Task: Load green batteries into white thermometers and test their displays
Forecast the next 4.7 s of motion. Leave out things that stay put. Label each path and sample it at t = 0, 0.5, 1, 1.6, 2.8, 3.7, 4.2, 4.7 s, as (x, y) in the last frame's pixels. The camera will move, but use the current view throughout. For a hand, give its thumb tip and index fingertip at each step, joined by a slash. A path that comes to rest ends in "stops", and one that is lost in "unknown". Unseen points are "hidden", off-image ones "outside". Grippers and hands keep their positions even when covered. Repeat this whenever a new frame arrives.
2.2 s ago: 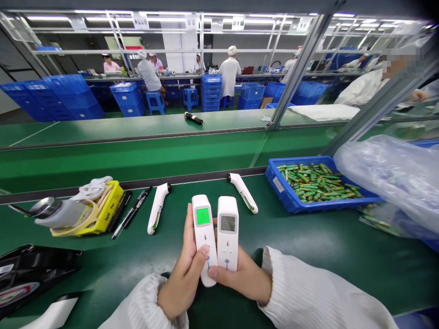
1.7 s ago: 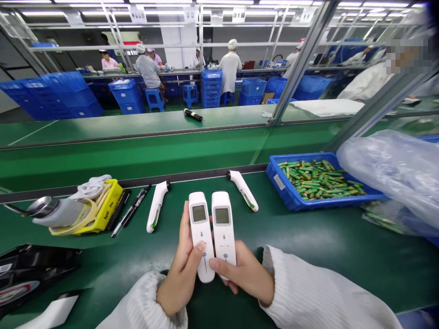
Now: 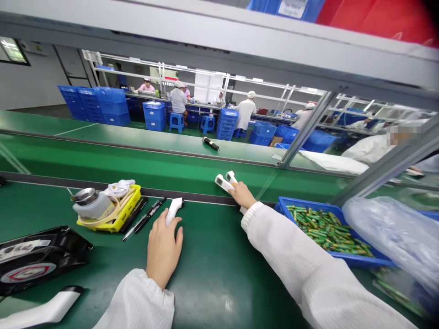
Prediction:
white infrared thermometer: (172, 213) (189, 223) (202, 251) (211, 259) (216, 258) (217, 259) stops
white infrared thermometer: (252, 221) (249, 219) (259, 235) (249, 260) (241, 263) stops
left hand: (180, 225)/(182, 220) (192, 226)/(180, 211) (210, 238)/(214, 240) (216, 247)/(208, 224) (222, 259)/(207, 223) (222, 260)/(205, 226) stops
right hand: (230, 189)/(230, 189) (243, 212)/(244, 203) (267, 223)/(249, 230) (248, 251)/(241, 254) (242, 267)/(229, 244) (239, 267)/(228, 245) (238, 265)/(229, 248) (238, 264)/(228, 248)

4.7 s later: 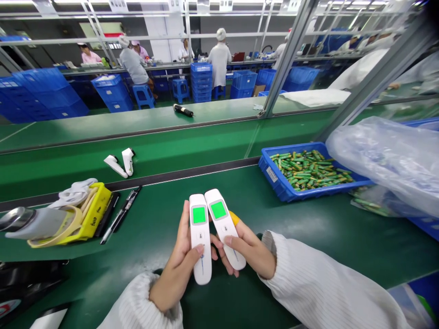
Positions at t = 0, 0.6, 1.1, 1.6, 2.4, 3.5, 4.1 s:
white infrared thermometer: (200, 238) (187, 235) (189, 237) (188, 239) (195, 243) (200, 239) (198, 237)
white infrared thermometer: (225, 229) (232, 225) (208, 229) (206, 232) (215, 237) (223, 234) (218, 235)
left hand: (201, 237)/(183, 206) (190, 219)/(183, 201) (203, 234)/(194, 218) (201, 234)/(193, 219) (211, 241)/(200, 225) (200, 239)/(204, 221) (201, 238)/(199, 215)
right hand: (219, 234)/(212, 219) (227, 213)/(222, 223) (209, 245)/(207, 247) (207, 257)/(203, 252) (204, 270)/(205, 269) (208, 271)/(195, 251) (203, 263)/(203, 266)

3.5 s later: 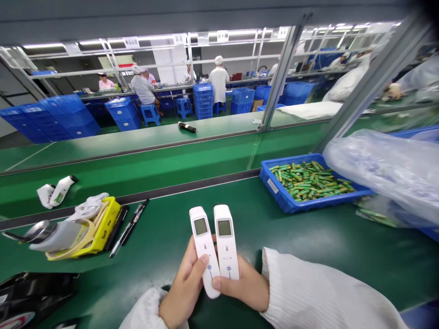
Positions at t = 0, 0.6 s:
right hand: (213, 282)/(201, 263) (209, 275)/(209, 280)

